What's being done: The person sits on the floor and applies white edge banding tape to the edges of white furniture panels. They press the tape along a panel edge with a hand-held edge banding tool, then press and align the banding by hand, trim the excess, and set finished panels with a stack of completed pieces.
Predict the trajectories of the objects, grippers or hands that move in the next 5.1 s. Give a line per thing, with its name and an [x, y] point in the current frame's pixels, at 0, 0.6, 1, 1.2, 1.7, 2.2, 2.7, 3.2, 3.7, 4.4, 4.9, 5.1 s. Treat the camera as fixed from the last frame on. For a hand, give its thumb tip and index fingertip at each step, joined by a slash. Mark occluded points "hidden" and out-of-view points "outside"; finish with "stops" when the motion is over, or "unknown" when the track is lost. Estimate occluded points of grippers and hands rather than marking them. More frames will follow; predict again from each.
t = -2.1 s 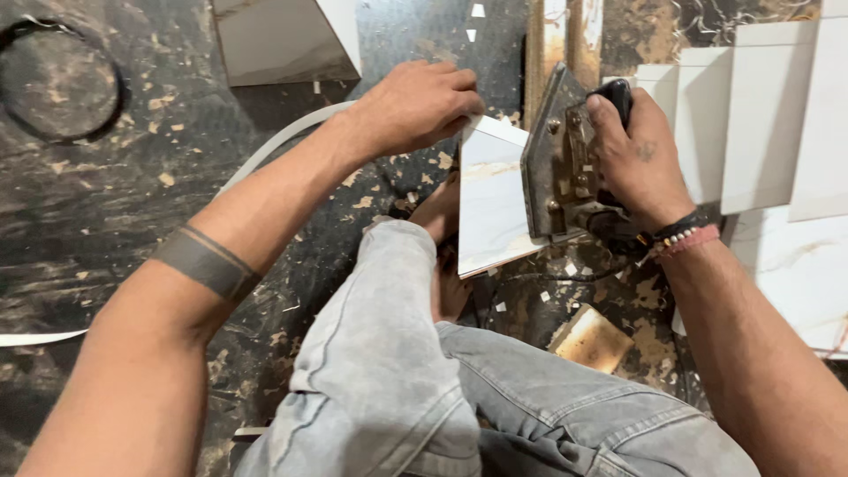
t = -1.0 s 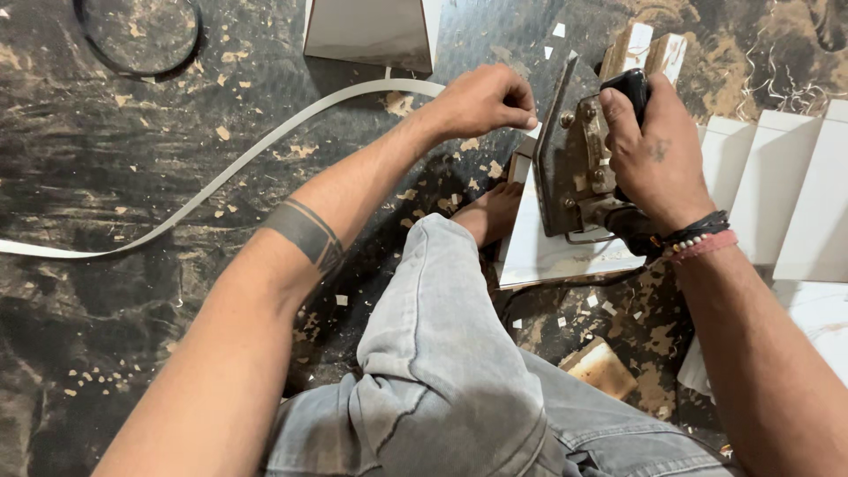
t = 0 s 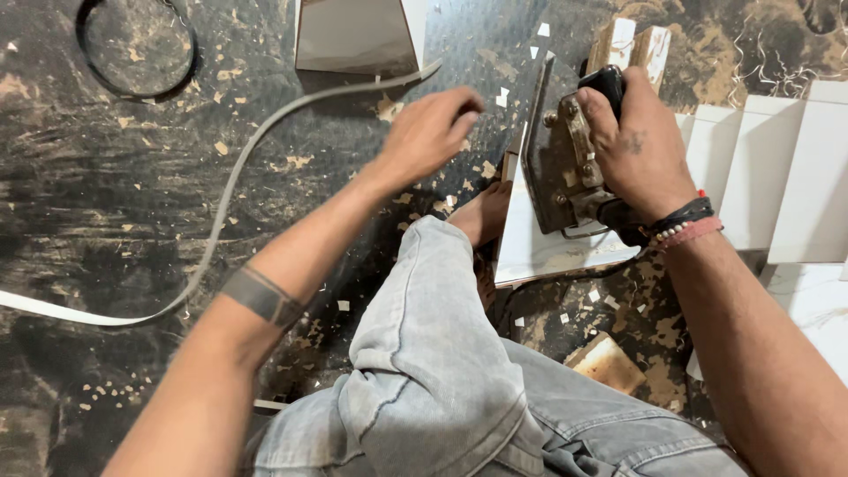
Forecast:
metal clothes iron with black handle: [572, 156] [654, 215] [678, 297] [635, 346] [608, 363] stops
left hand: [474, 119]/[474, 119] [525, 130]/[531, 120] [524, 134]/[528, 123] [541, 151]/[558, 136] [606, 187]/[616, 173] [603, 187]/[616, 171] [545, 147]/[540, 135] [535, 123]/[534, 134] [585, 132]/[604, 108] [558, 115]/[523, 130] [563, 112]/[525, 125] [560, 113]/[520, 121]
right hand: [586, 92]/[615, 95] [684, 165]/[693, 179] [716, 256]/[698, 271] [649, 318]/[641, 321] [649, 290]/[674, 272] [626, 212]/[645, 183] [638, 199]/[646, 187] [549, 97]/[557, 118] [643, 134]/[614, 165] [587, 99]/[584, 122] [705, 147]/[652, 155] [666, 306]/[668, 305]

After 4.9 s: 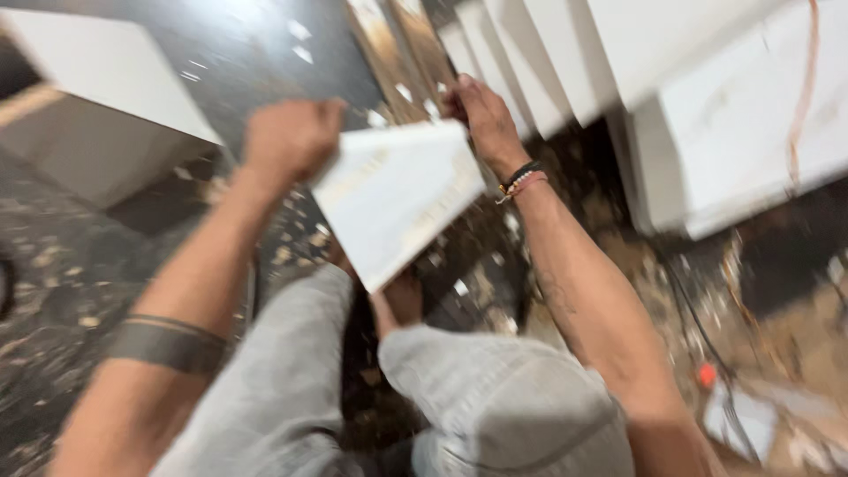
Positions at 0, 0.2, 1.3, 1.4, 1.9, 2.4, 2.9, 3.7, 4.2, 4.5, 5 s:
left hand: [337, 100]/[324, 129] [336, 102]/[317, 128] [344, 98]/[328, 117] [344, 97]/[328, 116] [335, 97]/[334, 106] [336, 99]/[335, 106] [326, 98]/[329, 123] [326, 102]/[327, 121] [329, 101]/[323, 122] [328, 103]/[321, 120] [356, 94]/[332, 129]
right hand: [456, 58]/[435, 87] [545, 206]/[554, 199] [587, 306]/[590, 303] [574, 283]/[576, 279] [474, 118]/[484, 120] [392, 100]/[397, 92] [386, 87]/[420, 120] [386, 86]/[411, 119] [399, 88]/[411, 109] [405, 78]/[407, 113] [407, 83]/[413, 102]

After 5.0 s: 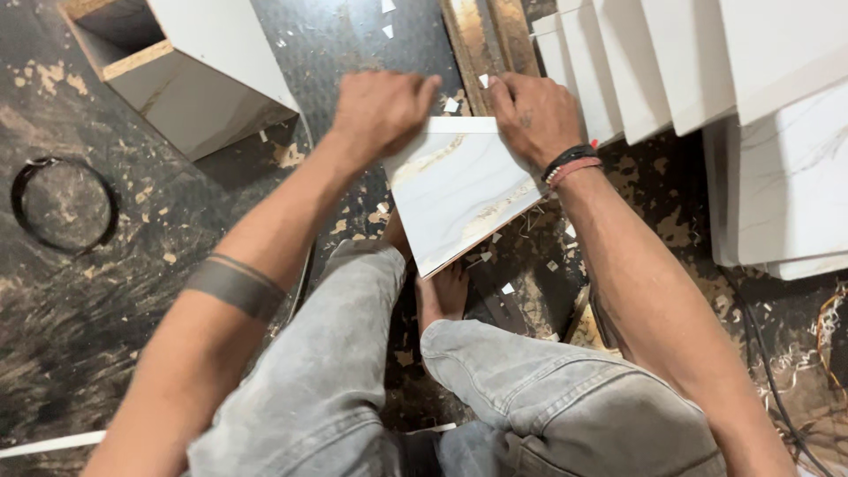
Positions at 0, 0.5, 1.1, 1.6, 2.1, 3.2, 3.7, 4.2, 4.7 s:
left hand: [437, 79]/[407, 111] [403, 78]/[386, 118] [412, 85]/[394, 105] [407, 87]/[391, 114] [465, 115]/[442, 117] [423, 139]/[428, 113] [458, 161]/[450, 103] [404, 191]/[413, 133] [396, 199]/[399, 133]
right hand: [492, 73]/[493, 93] [394, 75]/[421, 102] [509, 74]/[514, 102] [430, 78]/[455, 101] [514, 70]/[518, 102] [423, 72]/[443, 90] [499, 69]/[506, 90] [499, 69]/[513, 92] [398, 86]/[420, 86]

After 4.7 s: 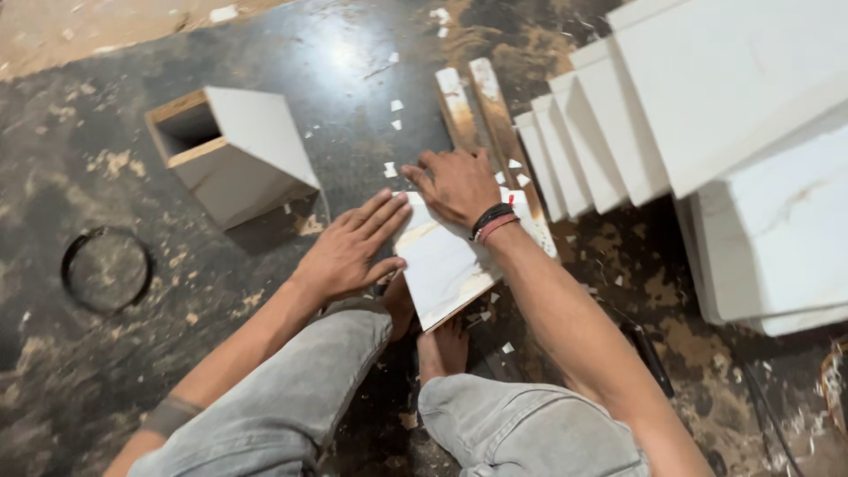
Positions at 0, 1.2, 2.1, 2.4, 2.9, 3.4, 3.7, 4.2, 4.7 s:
metal clothes iron with black handle: [645, 360] [645, 360] [645, 360] [645, 360] [645, 360] [612, 341] [597, 336] [566, 300] [502, 287]
long white edge banding strip: [326, 209] [369, 204] [311, 325] [304, 312] [380, 325] stops
left hand: [402, 261]/[405, 206] [316, 229]/[329, 206] [416, 329]/[428, 305] [432, 335]/[448, 290] [471, 299]/[482, 273] [476, 298]/[486, 276] [477, 296]/[487, 275] [480, 295]/[487, 276] [473, 297]/[479, 279]
right hand: [404, 169]/[422, 168] [512, 252]/[496, 231] [533, 256]/[547, 231] [534, 251]/[543, 234] [535, 242]/[543, 229] [638, 356]/[659, 350] [633, 359]/[660, 356] [603, 254]/[608, 260] [526, 233]/[558, 236]

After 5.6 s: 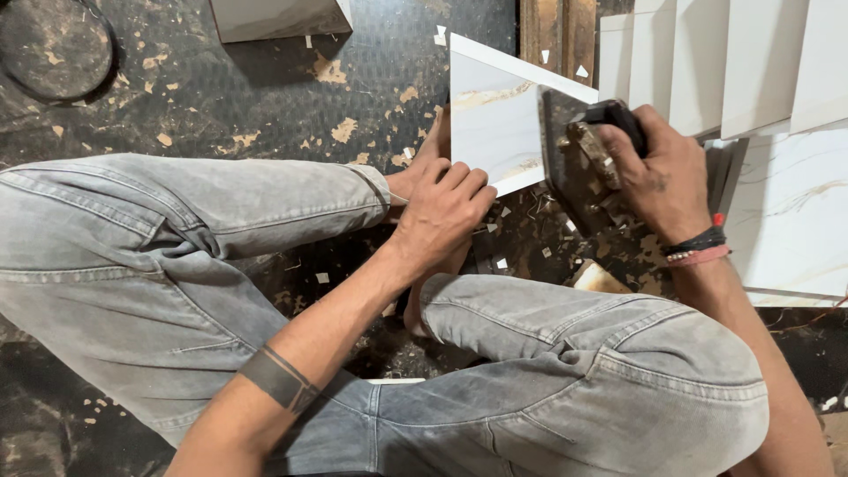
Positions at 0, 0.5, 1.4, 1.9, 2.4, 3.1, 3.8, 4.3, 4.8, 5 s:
metal clothes iron with black handle: [587, 166] [529, 172] [531, 174] [533, 172] [539, 172] [494, 186] [481, 194] stops
long white edge banding strip: [384, 192] [374, 187] [370, 189] [355, 184] [354, 186] [339, 174] [335, 175] [330, 167] [344, 185] [240, 142]
left hand: [473, 200]/[479, 191] [462, 208]/[461, 201] [464, 209]/[475, 183] [467, 211]/[458, 201] [462, 212]/[453, 205] [449, 207]/[444, 197] [449, 202]/[446, 199] [447, 191]/[441, 179] [464, 212]/[467, 197] [432, 228]/[445, 217]
right hand: [601, 126]/[624, 138] [541, 143]/[562, 144] [545, 145]/[559, 142] [551, 139]/[566, 138] [557, 135]/[571, 137] [506, 155]/[526, 156] [500, 157]/[513, 160] stops

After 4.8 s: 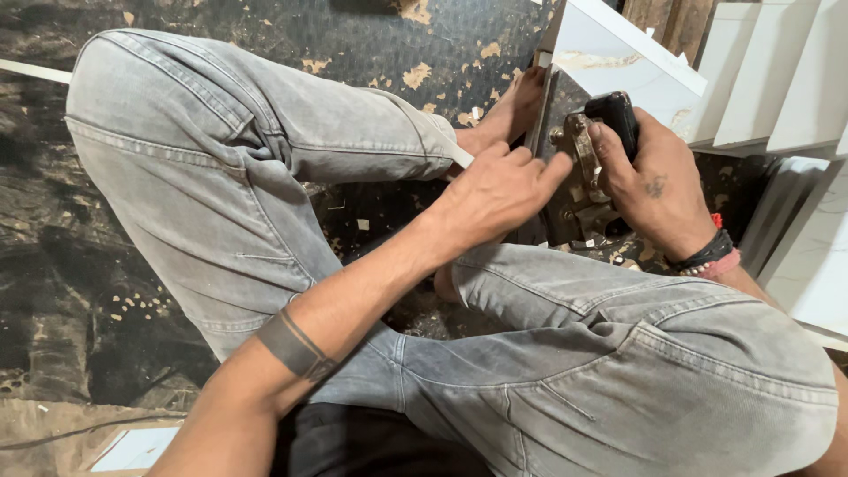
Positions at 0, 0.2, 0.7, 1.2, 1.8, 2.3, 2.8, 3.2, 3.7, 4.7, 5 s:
metal clothes iron with black handle: [580, 159] [576, 160] [577, 158] [614, 155] [675, 237] [635, 275] [613, 271] stops
long white edge banding strip: [424, 127] [326, 62] stops
left hand: [536, 181]/[545, 166] [496, 193]/[513, 183] [489, 166]/[494, 143] [532, 176]/[522, 165] [528, 174]/[517, 141] [535, 183]/[535, 161] [533, 186]/[530, 154] [534, 185]/[533, 162] [537, 182]/[530, 166] [537, 180]/[525, 173] [535, 180]/[524, 171]
right hand: [596, 126]/[604, 131] [596, 124]/[605, 129] [599, 126]/[606, 132] [643, 129]/[653, 140] [689, 246]/[691, 244] [642, 281]/[658, 280] [583, 175]/[594, 153] [576, 169]/[578, 162] [572, 161]/[574, 142] [693, 146]/[681, 138] [632, 146]/[692, 139]

